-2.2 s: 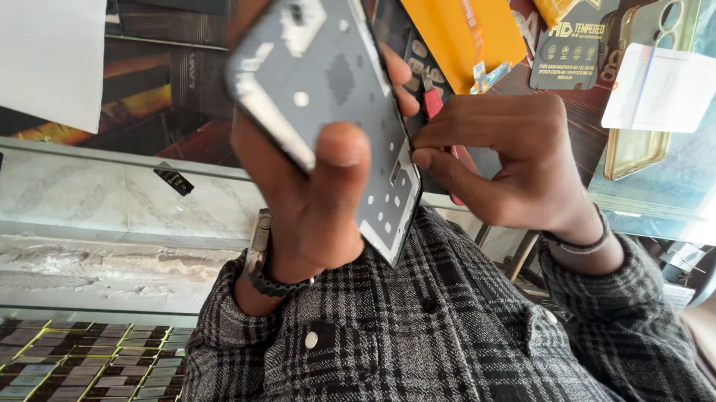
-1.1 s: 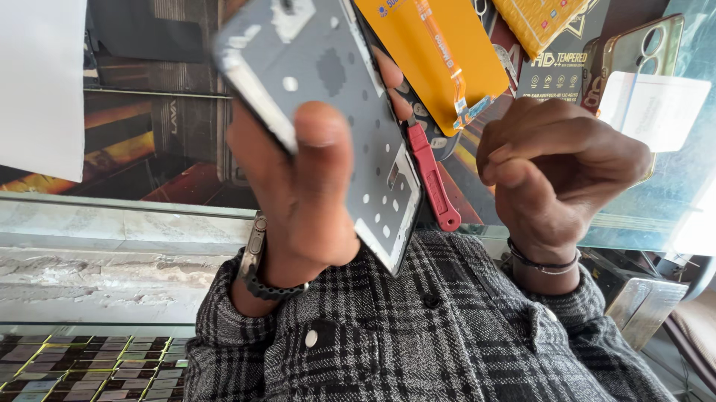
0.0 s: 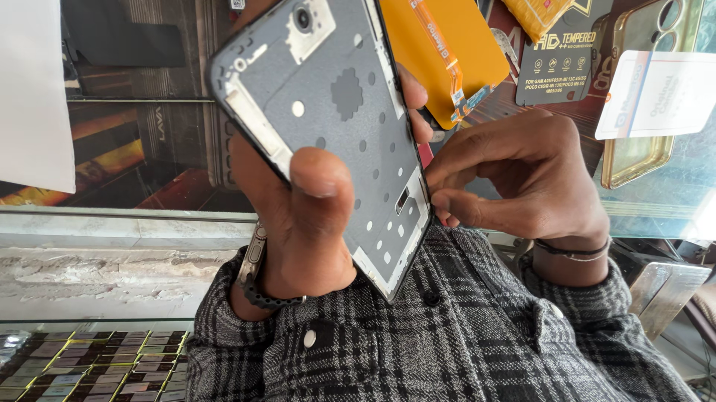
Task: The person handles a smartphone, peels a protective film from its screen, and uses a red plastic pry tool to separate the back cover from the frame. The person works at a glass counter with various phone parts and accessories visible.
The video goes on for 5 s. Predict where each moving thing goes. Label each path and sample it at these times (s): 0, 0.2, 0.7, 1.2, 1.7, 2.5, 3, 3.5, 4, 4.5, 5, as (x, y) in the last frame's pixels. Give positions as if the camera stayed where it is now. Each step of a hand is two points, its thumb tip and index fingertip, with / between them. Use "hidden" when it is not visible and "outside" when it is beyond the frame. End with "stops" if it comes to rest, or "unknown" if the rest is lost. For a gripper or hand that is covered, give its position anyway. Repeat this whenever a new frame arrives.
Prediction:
smartphone body with exposed grey inner plate: (341, 134) (360, 130) (378, 114) (359, 117) (312, 120) (273, 151) (271, 139) (251, 148) (239, 153) (252, 148) (322, 262)
left hand: (325, 185)/(348, 76) (380, 184)/(347, 34) (405, 183)/(341, 42) (380, 167)/(316, 16) (298, 170)/(298, 50) (204, 242)/(304, 59) (211, 225)/(318, 46) (176, 265)/(287, 53) (164, 316)/(254, 58) (165, 332)/(351, 41) outside/(359, 129)
right hand: (442, 196)/(431, 181) (436, 187)/(430, 178) (415, 180)/(435, 177) (419, 178)/(428, 174) (470, 185)/(471, 187) (422, 190)/(409, 171) (423, 173)/(416, 163) (439, 193)/(420, 171) (445, 203)/(430, 186) (444, 176)/(428, 168) (447, 157)/(438, 163)

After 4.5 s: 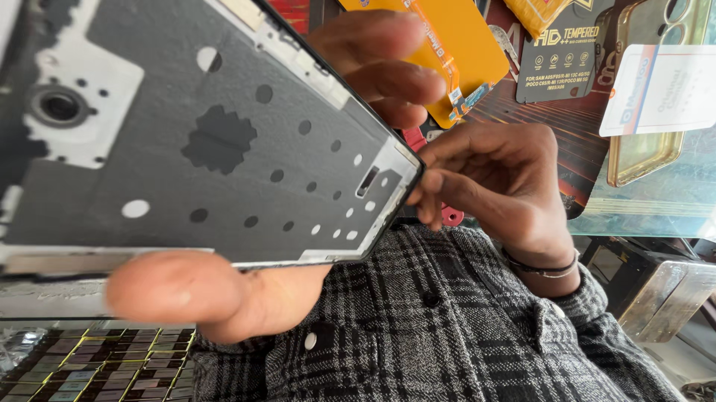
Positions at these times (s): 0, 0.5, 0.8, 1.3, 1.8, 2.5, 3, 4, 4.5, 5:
smartphone body with exposed grey inner plate: (218, 156) (300, 270) (341, 293) (367, 316) (353, 285) (436, 297) (446, 307) (315, 310) (443, 313) (426, 308)
left hand: (112, 353)/(327, 42) outside/(336, 131) outside/(388, 162) outside/(378, 249) outside/(370, 198) (465, 389)/(483, 217) (463, 398)/(486, 232) outside/(260, 235) outside/(467, 235) outside/(417, 239)
right hand: (437, 175)/(422, 168) (440, 156)/(431, 162) (445, 151)/(430, 153) (456, 146)/(442, 146) (441, 149)/(434, 129) (418, 155)/(432, 122) (419, 148)/(431, 134) (438, 138)/(431, 130) (437, 146)/(430, 136) (424, 139)/(434, 145)

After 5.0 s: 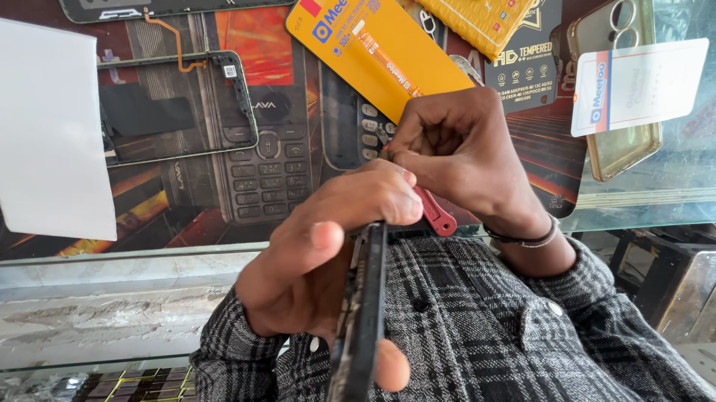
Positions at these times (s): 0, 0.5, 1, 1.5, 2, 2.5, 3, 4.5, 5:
smartphone body with exposed grey inner plate: (366, 290) (366, 290) (376, 278) (220, 239) (192, 278) (218, 279) (209, 188) (223, 207) (217, 201)
red plastic pry knife: (430, 207) (430, 207) (430, 207) (430, 207) (430, 207) (430, 207) (390, 171) (399, 182) (397, 185)
left hand: outside/(323, 228) outside/(343, 257) outside/(347, 284) (208, 340)/(161, 165) (156, 356)/(132, 221) (202, 391)/(174, 173) (256, 211)/(205, 134) (170, 239)/(178, 166) (170, 223)/(207, 135)
right hand: (393, 156)/(402, 160) (397, 150)/(404, 157) (398, 162)/(412, 172) (613, 234)/(542, 240) (466, 163)/(483, 191) (416, 164)/(411, 150) (376, 176)/(382, 146) (377, 171)/(363, 151) (373, 164)/(359, 151)

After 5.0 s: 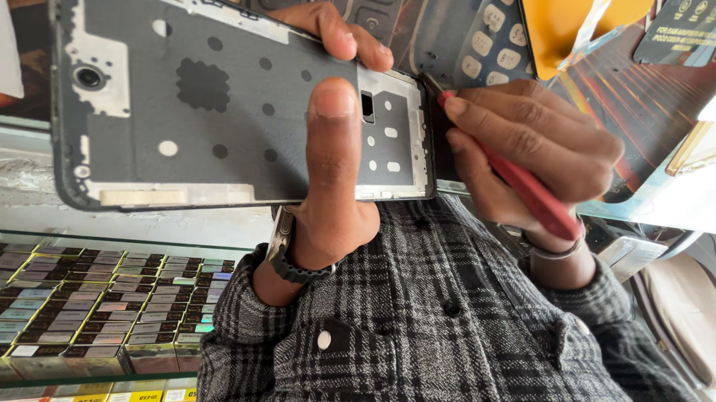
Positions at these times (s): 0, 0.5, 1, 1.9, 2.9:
smartphone body with exposed grey inner plate: (241, 114) (233, 114) (236, 112) (300, 353) outside
red plastic pry knife: (510, 170) (522, 166) (525, 153) (529, 144) (529, 144)
left hand: (167, 133)/outside (264, 178)/(278, 50) (305, 187)/(288, 60) outside/(339, 232) outside/(508, 375)
right hand: (466, 122)/(466, 101) (475, 129)/(474, 106) (473, 123)/(475, 95) (534, 174)/(551, 156) (541, 191)/(554, 176)

